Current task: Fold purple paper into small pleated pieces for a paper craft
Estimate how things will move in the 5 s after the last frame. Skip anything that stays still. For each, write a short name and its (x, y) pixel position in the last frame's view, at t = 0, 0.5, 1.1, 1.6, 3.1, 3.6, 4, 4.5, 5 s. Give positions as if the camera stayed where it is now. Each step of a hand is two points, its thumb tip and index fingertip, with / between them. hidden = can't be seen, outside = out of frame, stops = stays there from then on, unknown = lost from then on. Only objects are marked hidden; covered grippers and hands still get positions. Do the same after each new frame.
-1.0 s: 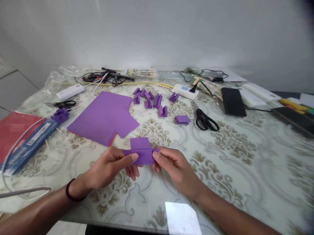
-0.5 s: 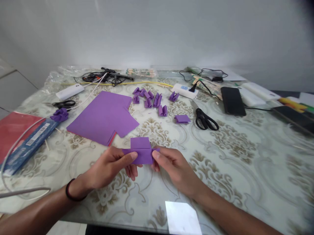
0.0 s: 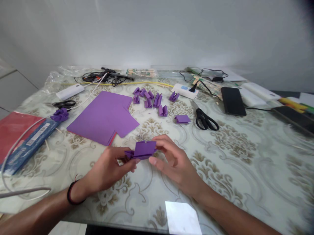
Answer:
small folded purple paper: (143, 151) (146, 161) (143, 155) (141, 152) (139, 161) (146, 170) (147, 176) (145, 173) (142, 177)
left hand: (137, 158)/(134, 170) (134, 156)/(143, 147) (131, 146)/(133, 145) (132, 147)/(131, 140) (134, 147)/(135, 149) (140, 165)/(147, 154) (142, 163)/(143, 160) (142, 163)/(142, 165) (141, 162)/(144, 162)
right hand: (150, 157)/(148, 148) (153, 158)/(149, 163) (157, 160)/(147, 160) (154, 152)/(147, 158) (146, 160)/(141, 161) (149, 161)/(147, 148) (153, 159)/(144, 163) (143, 162)/(143, 163) (146, 163)/(147, 166)

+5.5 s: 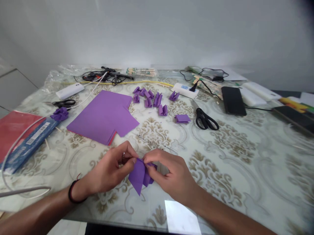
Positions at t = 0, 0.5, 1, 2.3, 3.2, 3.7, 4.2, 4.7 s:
small folded purple paper: (140, 174) (141, 175) (141, 172) (143, 168) (139, 157) stops
left hand: (137, 158)/(136, 163) (135, 160)/(136, 162) (140, 161)/(140, 168) (136, 151)/(135, 160) (127, 148)/(132, 144) (129, 150)/(133, 146) (127, 148)/(130, 148) (128, 150)/(132, 149)
right hand: (150, 163)/(144, 168) (146, 167)/(143, 169) (145, 164)/(143, 164) (144, 158)/(147, 168) (146, 153)/(142, 151) (145, 154)/(144, 146) (146, 154)/(145, 146) (148, 152)/(146, 148)

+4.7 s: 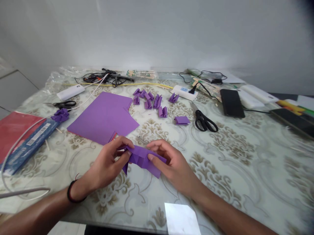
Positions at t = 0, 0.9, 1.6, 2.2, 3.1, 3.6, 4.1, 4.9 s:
small folded purple paper: (141, 159) (140, 156) (142, 162) (144, 166) (144, 173) (146, 174) (151, 170) (149, 161)
left hand: (129, 151)/(132, 151) (130, 150)/(131, 147) (135, 152)/(140, 146) (139, 157)/(145, 151) (138, 160)/(139, 160) (132, 173)/(152, 169) (144, 178)/(151, 176) (141, 162)/(140, 160)
right hand: (148, 154)/(146, 149) (147, 155)/(145, 148) (146, 156)/(145, 149) (145, 157)/(146, 158) (144, 162)/(148, 164) (147, 158)/(150, 161) (150, 156)/(151, 159) (145, 160)/(147, 164)

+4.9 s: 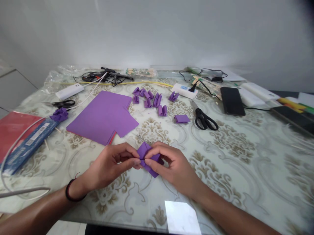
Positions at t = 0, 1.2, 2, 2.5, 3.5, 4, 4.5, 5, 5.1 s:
small folded purple paper: (149, 160) (148, 159) (147, 164) (146, 169) (142, 169) (137, 166) stops
left hand: (141, 161)/(139, 159) (140, 159)/(134, 158) (140, 159)/(139, 157) (143, 163)/(138, 164) (139, 161)/(137, 161) (138, 158)/(136, 148) (137, 155)/(135, 148) (139, 157)/(139, 155) (139, 157)/(139, 155)
right hand: (145, 159)/(146, 163) (145, 160)/(151, 164) (147, 160)/(144, 155) (146, 158)/(143, 158) (143, 158)/(143, 163) (144, 163)/(151, 169) (142, 164)/(150, 173) (141, 165)/(147, 180) (140, 165)/(146, 180)

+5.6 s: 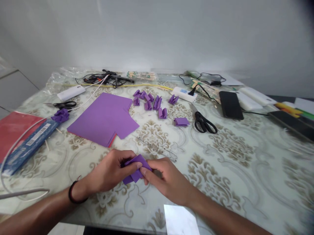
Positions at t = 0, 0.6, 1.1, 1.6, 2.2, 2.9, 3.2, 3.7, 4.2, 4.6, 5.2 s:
small folded purple paper: (137, 168) (136, 170) (140, 175) (141, 176) (141, 179) (141, 180) (140, 179) (141, 177) (139, 178) (139, 179) (144, 166)
left hand: (140, 163)/(133, 173) (141, 163)/(130, 173) (141, 170)/(133, 179) (137, 169)/(143, 171) (139, 167)/(143, 174) (142, 169)/(142, 179) (143, 169)/(141, 176) (145, 168)/(141, 178) (144, 167)/(140, 177) (141, 161)/(126, 175) (142, 170)/(146, 154)
right hand: (140, 168)/(147, 185) (138, 168)/(149, 174) (141, 166)/(142, 164) (145, 161)/(148, 164) (144, 163)/(149, 169) (143, 165)/(151, 175) (142, 163)/(147, 174) (140, 167)/(152, 171) (139, 168)/(155, 177) (140, 164)/(154, 177) (148, 153)/(152, 168)

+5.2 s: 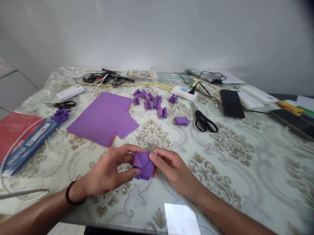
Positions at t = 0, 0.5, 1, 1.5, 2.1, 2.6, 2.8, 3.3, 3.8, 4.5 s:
small folded purple paper: (143, 166) (139, 178) (140, 173) (139, 167) (141, 170) (141, 170) (142, 168) (141, 170) (142, 170) (142, 172)
left hand: (141, 170)/(146, 154) (138, 155)/(143, 154) (136, 158)/(142, 155) (134, 156)/(142, 154) (139, 156)/(137, 162) (139, 156)/(135, 162) (140, 159)/(131, 161) (140, 158)/(130, 161) (143, 163)/(140, 158) (142, 162)/(136, 161)
right hand: (147, 152)/(152, 168) (145, 163)/(148, 160) (146, 159)/(146, 155) (143, 163)/(143, 158) (146, 157)/(151, 164) (146, 158)/(154, 165) (146, 159)/(154, 164) (145, 159)/(155, 165) (141, 161)/(147, 168) (145, 163)/(154, 172)

